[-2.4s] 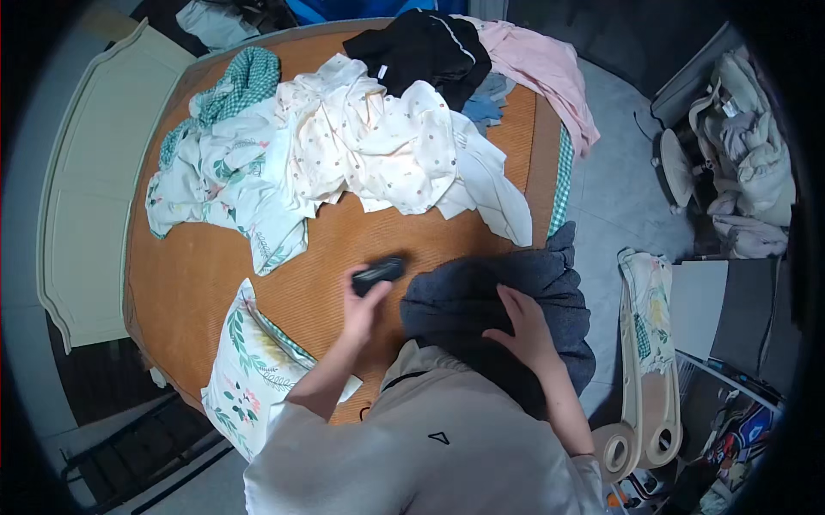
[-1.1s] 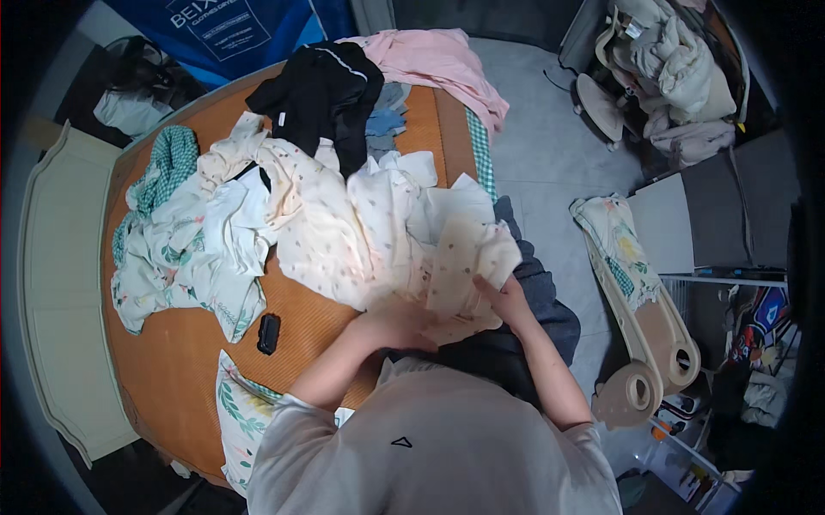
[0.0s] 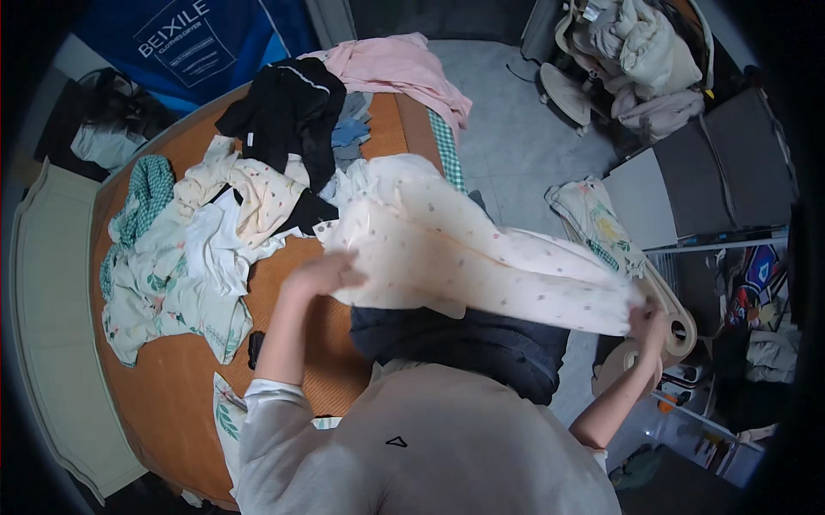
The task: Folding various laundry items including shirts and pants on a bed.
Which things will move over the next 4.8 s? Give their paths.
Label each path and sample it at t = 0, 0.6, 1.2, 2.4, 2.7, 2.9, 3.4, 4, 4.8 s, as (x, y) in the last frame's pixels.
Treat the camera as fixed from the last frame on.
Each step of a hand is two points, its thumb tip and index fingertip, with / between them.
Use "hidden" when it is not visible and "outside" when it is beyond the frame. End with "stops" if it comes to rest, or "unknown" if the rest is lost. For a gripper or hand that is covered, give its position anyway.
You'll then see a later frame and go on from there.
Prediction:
cream patterned pajama shirt: (425, 251) (441, 248) (436, 258) (498, 266) (533, 253) (515, 259) (479, 254) (565, 203) (436, 261)
left hand: (356, 278)/(353, 253) (395, 289)/(394, 270) (394, 231)/(400, 220) (552, 371)/(572, 346) (515, 295)/(524, 268) (527, 350)/(529, 330) (404, 178)/(425, 185) (481, 248)/(479, 227) (393, 225)/(384, 208)
right hand: (635, 307)/(648, 300) outside (424, 317)/(423, 300) (531, 276)/(536, 254) (525, 214)/(520, 178) (497, 222)/(488, 187) (581, 225)/(573, 201) unknown

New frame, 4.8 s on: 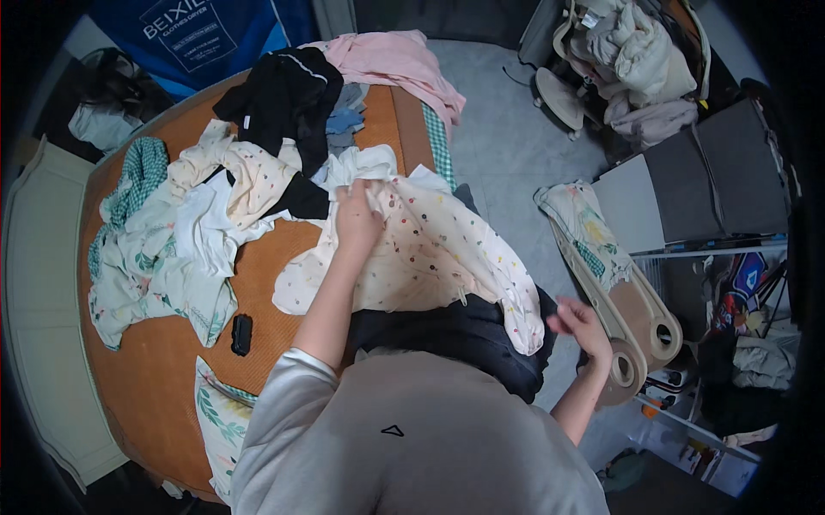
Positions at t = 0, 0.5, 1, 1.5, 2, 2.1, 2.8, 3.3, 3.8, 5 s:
cream patterned pajama shirt: (419, 251) (453, 262) (496, 254) (457, 248) (426, 248) (440, 239) (483, 300) (477, 239) (520, 260) (555, 136)
left hand: (377, 211)/(369, 194) (543, 343)/(571, 344) (567, 406)/(607, 370) (390, 206)/(402, 170) (383, 255)/(409, 182) (436, 304)/(476, 235) (467, 277)/(480, 235) (318, 181)/(328, 138) (509, 224)/(506, 159) outside
right hand: (555, 315)/(556, 309) (458, 271)/(458, 250) (488, 263)/(500, 238) (474, 275)/(459, 251) (613, 313)/(589, 304) (542, 283)/(523, 264) (487, 253)/(484, 221) (672, 268)/(684, 263) (530, 267)/(527, 248) (752, 235)/(756, 205)

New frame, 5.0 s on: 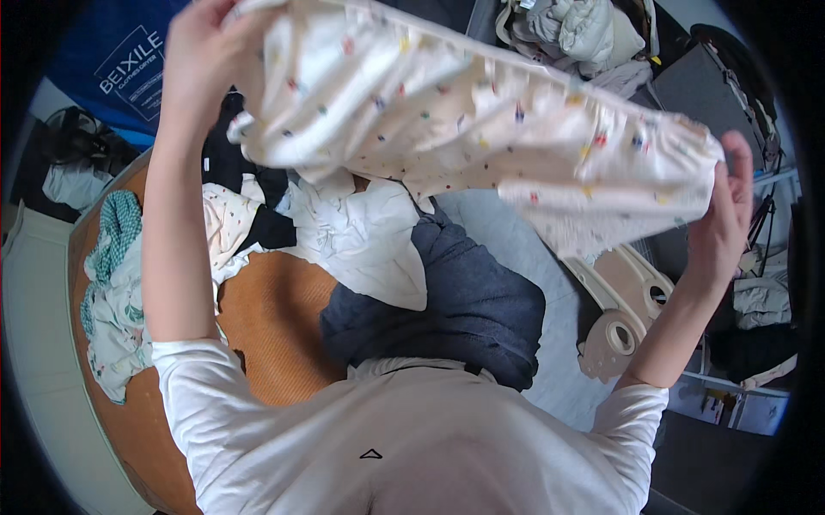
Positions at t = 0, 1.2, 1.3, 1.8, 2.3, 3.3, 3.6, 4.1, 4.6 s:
cream patterned pajama shirt: (464, 122) (458, 117) (465, 73) (372, 194) (383, 248) (387, 236) (386, 234) (393, 246) (388, 236)
left hand: (269, 15)/(266, 6) (288, 40)/(292, 22) outside (300, 326)/(305, 316) (324, 367)/(321, 367) (378, 312)/(369, 286) (391, 323)/(378, 283) (367, 316)/(376, 298) (429, 314)/(410, 272)
right hand: (715, 171)/(712, 140) (621, 81)/(603, 77) (693, 57)/(676, 40) (522, 299)/(525, 292) (491, 345)/(493, 337) (426, 285)/(429, 280) (436, 292)/(437, 285) (504, 275)/(513, 271) (510, 269)/(510, 277)

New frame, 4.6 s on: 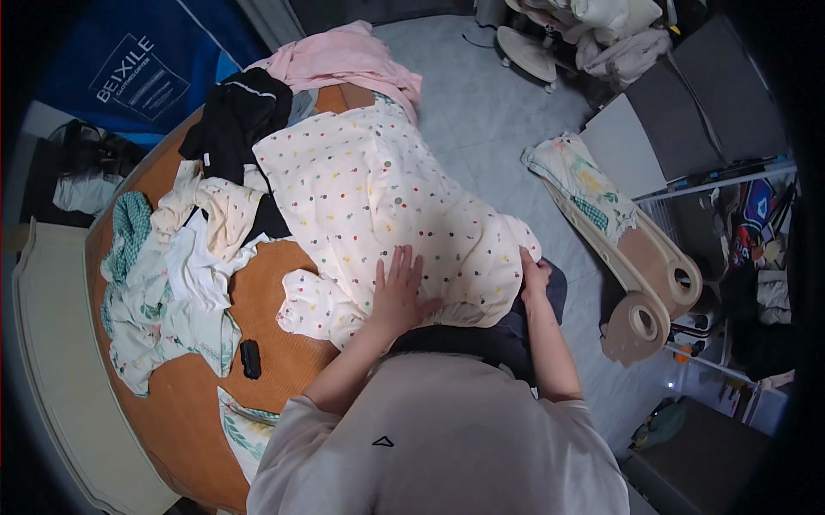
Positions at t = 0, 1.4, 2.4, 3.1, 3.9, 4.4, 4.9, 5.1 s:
cream patterned pajama shirt: (393, 219) (373, 231) (380, 236) (373, 219) (395, 242) (348, 232) stops
left hand: (437, 301)/(416, 258) (280, 306)/(274, 299) (341, 354)/(353, 321) (317, 214)/(328, 220) (333, 298)/(336, 300) (320, 282)/(321, 278) (321, 270)/(322, 264) (323, 256)/(316, 242)
right hand: (525, 248)/(526, 256) (406, 326)/(401, 306) (489, 319)/(476, 303) (432, 193)/(453, 191) (473, 276)/(486, 267) (356, 251)/(351, 214) (376, 314)/(354, 271) (378, 279)/(373, 235)

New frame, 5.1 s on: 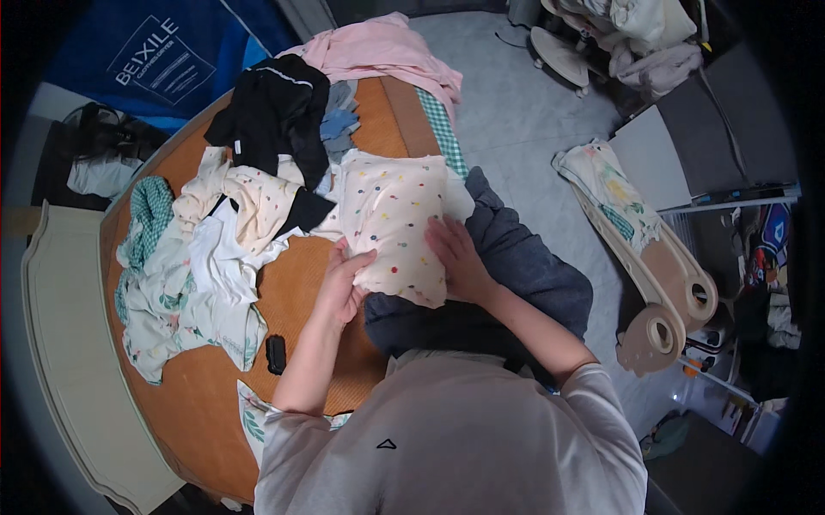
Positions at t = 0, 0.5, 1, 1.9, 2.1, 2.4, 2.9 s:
cream patterned pajama shirt: (396, 228) (427, 308) (389, 232) (440, 285) (438, 286) (418, 294) (336, 302)
left hand: (373, 254)/(363, 239) (359, 337)/(357, 291) (320, 229)/(336, 202) (404, 334)/(413, 320) (375, 325)/(376, 331) (365, 306)/(395, 313) (315, 360)/(315, 334)
right hand: (426, 281)/(426, 236) (474, 339)/(456, 322) (446, 212)/(439, 185) (481, 322)/(465, 295) (487, 327)/(471, 305) (444, 355)/(414, 341) (425, 367)/(398, 346)

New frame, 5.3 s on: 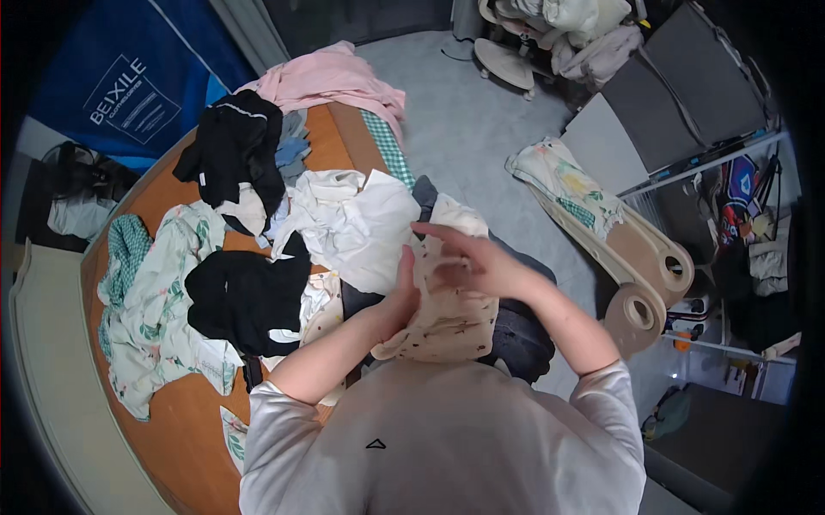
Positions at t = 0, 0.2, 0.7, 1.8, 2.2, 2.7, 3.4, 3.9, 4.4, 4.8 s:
cream patterned pajama pants: (445, 296) (470, 261) (499, 188) (451, 196) (441, 259) (441, 298) (436, 251) (440, 271) (347, 307) (299, 367)
left hand: (411, 241)/(455, 257) (422, 296)/(436, 280) (345, 199)/(419, 161) (454, 137)/(448, 117) (386, 319)/(459, 243) (381, 215)/(419, 217) (381, 295)/(384, 288) (385, 309)/(391, 296) (305, 374)/(304, 345) (293, 424)/(286, 420)
right hand: (448, 273)/(424, 230) (536, 168)/(518, 139) (656, 111)/(651, 115) (451, 257)/(448, 209) (459, 239)/(472, 151) (483, 218)/(476, 215) (503, 292)/(497, 290) (509, 310)/(498, 279) (406, 223)/(400, 221) (304, 292)/(296, 275)

